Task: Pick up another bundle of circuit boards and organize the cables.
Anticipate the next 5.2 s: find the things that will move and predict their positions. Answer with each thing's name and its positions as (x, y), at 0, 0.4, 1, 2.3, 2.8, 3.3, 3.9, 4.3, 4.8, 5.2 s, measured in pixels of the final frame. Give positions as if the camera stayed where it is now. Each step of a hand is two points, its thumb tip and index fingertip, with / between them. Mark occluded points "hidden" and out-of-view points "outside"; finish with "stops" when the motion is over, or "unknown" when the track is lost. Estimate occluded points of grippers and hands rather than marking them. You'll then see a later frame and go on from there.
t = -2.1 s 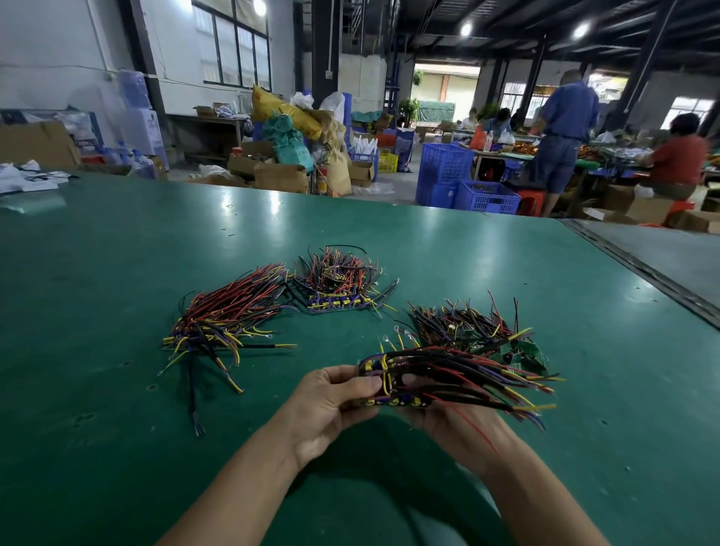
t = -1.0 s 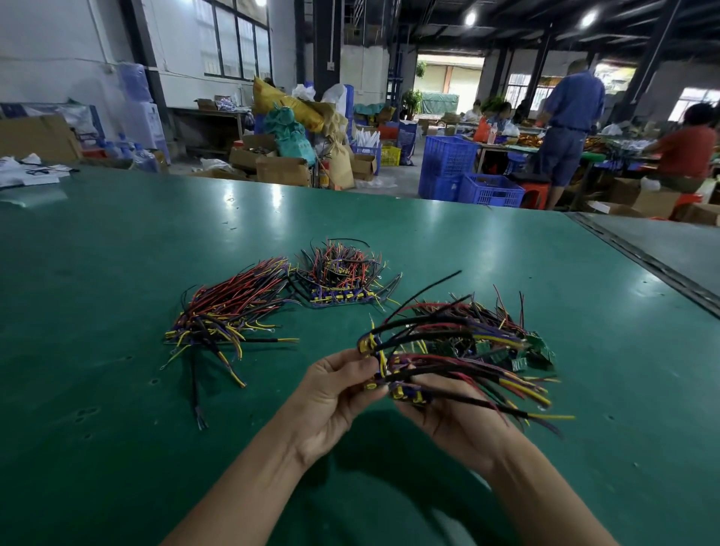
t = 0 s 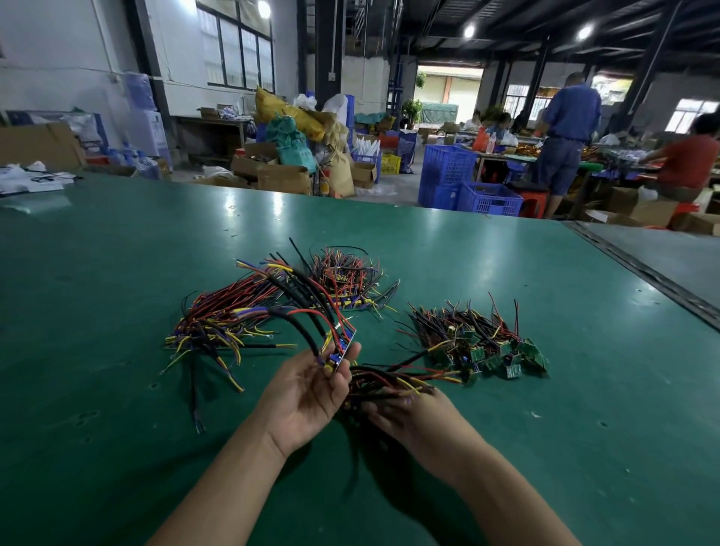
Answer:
small circuit board strip with red and black wires: (331, 333) (337, 338) (358, 359) (395, 352) (396, 354) (391, 354) (391, 352) (400, 351) (399, 358) (391, 357)
circuit board bundle with red, black and yellow wires: (380, 383) (374, 368) (326, 351) stops
left hand: (334, 363)/(353, 350) (340, 349)/(351, 355) (359, 394)/(379, 376) (392, 381)/(385, 361) (390, 381)/(391, 361) (381, 382)/(383, 365) (376, 370)/(382, 357) (368, 364)/(371, 354) (379, 380)/(383, 352) (383, 371)/(389, 360)
right hand: (377, 401)/(365, 383) (385, 373)/(383, 365) (365, 390)/(368, 371) (392, 381)/(394, 379) (391, 384)/(388, 376) (385, 385)/(388, 389) (388, 374)/(390, 390) (396, 370)/(394, 372) (389, 389)/(393, 379) (393, 383)/(390, 375)

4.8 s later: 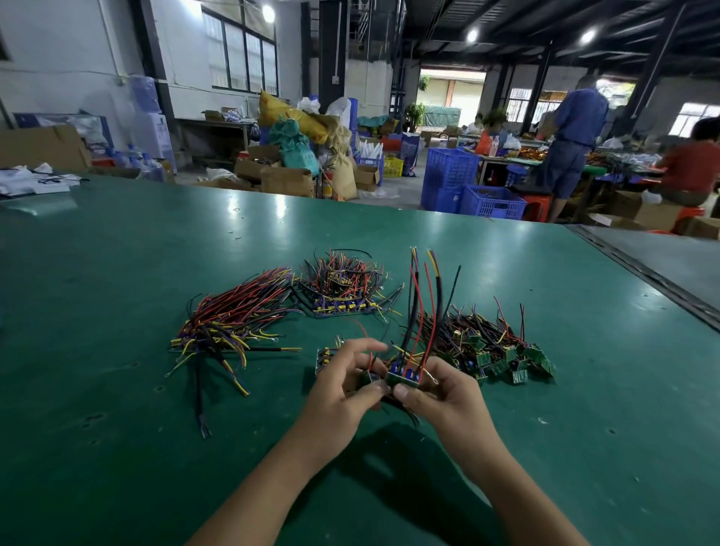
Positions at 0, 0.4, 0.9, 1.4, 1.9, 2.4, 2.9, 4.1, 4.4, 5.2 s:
small circuit board strip with red and black wires: (405, 362) (397, 362) (394, 366) (395, 366) (393, 373) (389, 367) (387, 366) (375, 359) (369, 356) (361, 363)
left hand: (385, 385)/(390, 356) (389, 376)/(395, 365) (392, 388)/(399, 373) (396, 387)/(399, 366) (396, 398)/(396, 383) (387, 389)/(384, 374) (388, 385)/(386, 375) (375, 367)/(377, 352) (371, 361)/(371, 346) (370, 366)/(346, 352)
right hand: (395, 394)/(400, 384) (399, 388)/(396, 380) (402, 388)/(392, 383) (400, 384)/(393, 385) (404, 393)/(398, 398) (393, 385)/(391, 387) (394, 385)/(390, 387) (416, 365)/(393, 357) (402, 378)/(393, 375) (393, 380)/(386, 380)

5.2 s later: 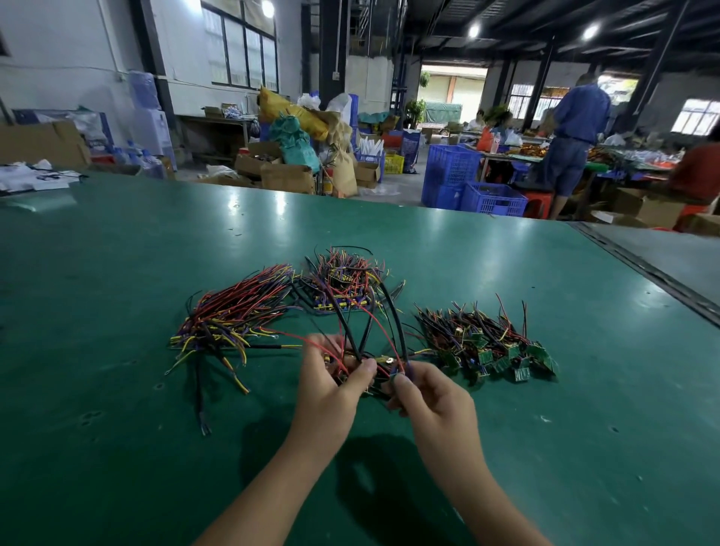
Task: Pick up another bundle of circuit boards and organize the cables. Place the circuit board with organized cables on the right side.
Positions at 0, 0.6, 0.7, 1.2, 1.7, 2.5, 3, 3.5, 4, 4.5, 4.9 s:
small circuit board strip with red and black wires: (362, 360) (362, 381) (365, 384) (359, 433) (364, 384) (363, 373) (414, 336) (505, 299) (492, 333) (504, 338) (504, 338)
circuit board bundle with red, black and yellow wires: (380, 377) (380, 377) (380, 377) (380, 377) (380, 377) (380, 377) (380, 377) (370, 366) (366, 363) (344, 344) (343, 326)
left hand: (371, 364)/(347, 349) (373, 355)/(376, 350) (373, 358)/(380, 368) (396, 418)/(392, 425) (359, 346)/(377, 352) (338, 337)/(394, 359) (348, 339)/(369, 347) (363, 375)/(343, 331) (343, 358)/(321, 335) (325, 349)/(315, 337) (317, 343)/(306, 331)
right hand: (395, 378)/(388, 378) (365, 401)/(373, 414) (359, 408)/(376, 430) (390, 404)/(386, 391) (352, 405)/(362, 350) (369, 406)/(357, 371) (413, 363)/(419, 337) (506, 317)/(500, 295) (498, 364)/(504, 306) (436, 371)/(431, 347) (378, 392)/(376, 415)

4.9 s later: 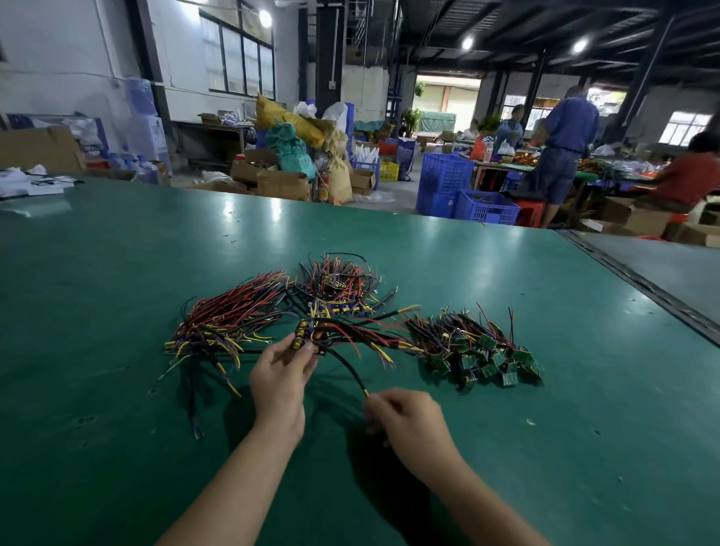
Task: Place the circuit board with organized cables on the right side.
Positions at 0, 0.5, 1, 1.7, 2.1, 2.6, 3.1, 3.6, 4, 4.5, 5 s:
circuit board bundle with red, black and yellow wires: (334, 332) (366, 346) (385, 366) (376, 377) (373, 378) (368, 380) (368, 386) (371, 388) (371, 389) (367, 391) (367, 395)
left hand: (310, 349)/(299, 337) (341, 366)/(326, 355) (372, 383)/(364, 353) (355, 368)/(354, 378) (345, 361)/(353, 371) (371, 370)/(371, 373) (376, 379)/(375, 378) (375, 383)/(383, 378) (374, 384)/(383, 381) (375, 380)/(377, 375) (371, 383)/(376, 377)
right hand: (369, 396)/(367, 420) (355, 381)/(355, 357) (383, 377)/(373, 371) (379, 373)/(378, 377) (389, 371)/(386, 377) (368, 375)/(380, 365) (373, 385)/(366, 385) (377, 377)/(368, 375) (379, 384)/(363, 382) (371, 386)/(365, 378) (377, 389)/(364, 383)

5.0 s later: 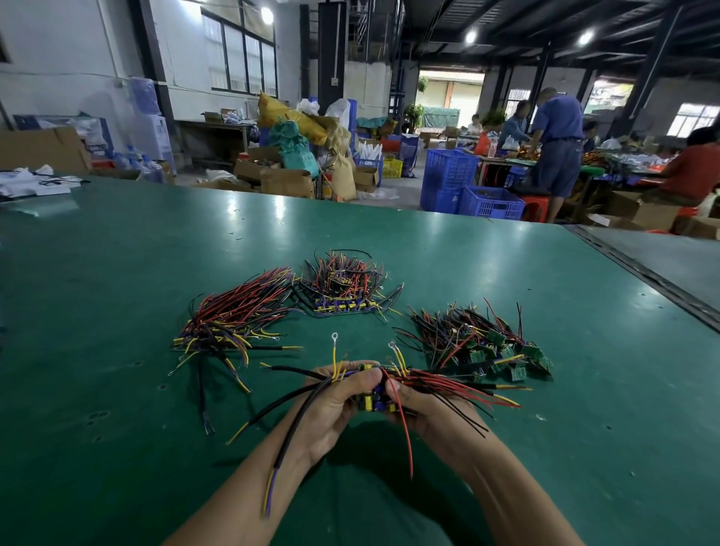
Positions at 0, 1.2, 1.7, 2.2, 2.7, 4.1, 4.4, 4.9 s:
circuit board bundle with red, black and yellow wires: (376, 390) (344, 369) (320, 350) (327, 359) (355, 371) (380, 391) (379, 395) (376, 398)
circuit board strip with red, black and yellow wires: hidden (421, 363) (372, 414) (372, 357) stops
left hand: (380, 378)/(384, 372) (355, 352)/(364, 351) (318, 332)/(323, 333) (336, 340)/(338, 339) (364, 350)/(355, 366) (376, 372)/(380, 373) (378, 377)/(382, 376) (378, 385)/(380, 385)
right hand: (385, 384)/(372, 378) (394, 380)/(396, 375) (373, 424)/(379, 412) (386, 391)/(380, 377) (367, 387)/(366, 387) (380, 375)/(390, 373) (376, 385)/(375, 382) (370, 396)/(371, 384)

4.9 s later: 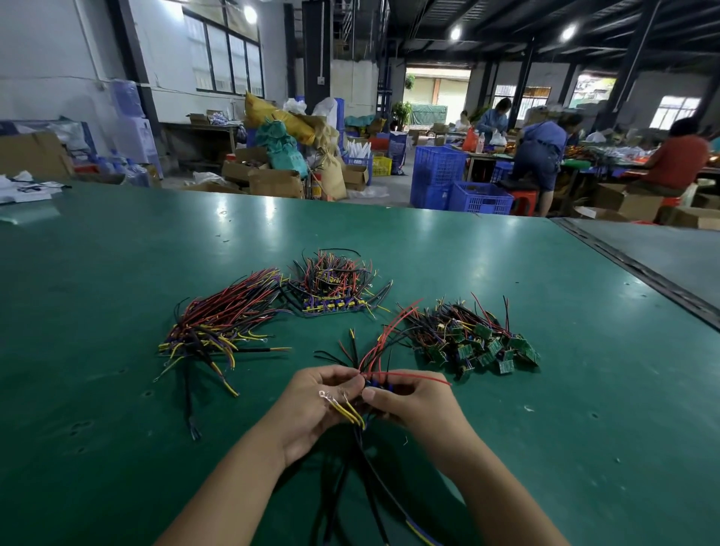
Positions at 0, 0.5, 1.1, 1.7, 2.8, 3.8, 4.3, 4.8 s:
left hand: (365, 383)/(368, 382) (365, 389)/(367, 388) (365, 379)/(374, 379) (367, 384)/(371, 369) (375, 381)/(364, 375) (367, 379)/(369, 376) (361, 371)/(368, 367) (374, 382)/(374, 372)
right hand: (358, 395)/(359, 382) (367, 399)/(364, 393) (367, 389)/(360, 378) (370, 382)/(363, 373) (376, 382)/(381, 372) (373, 381)/(366, 379) (386, 376)/(379, 365) (371, 383)/(375, 372)

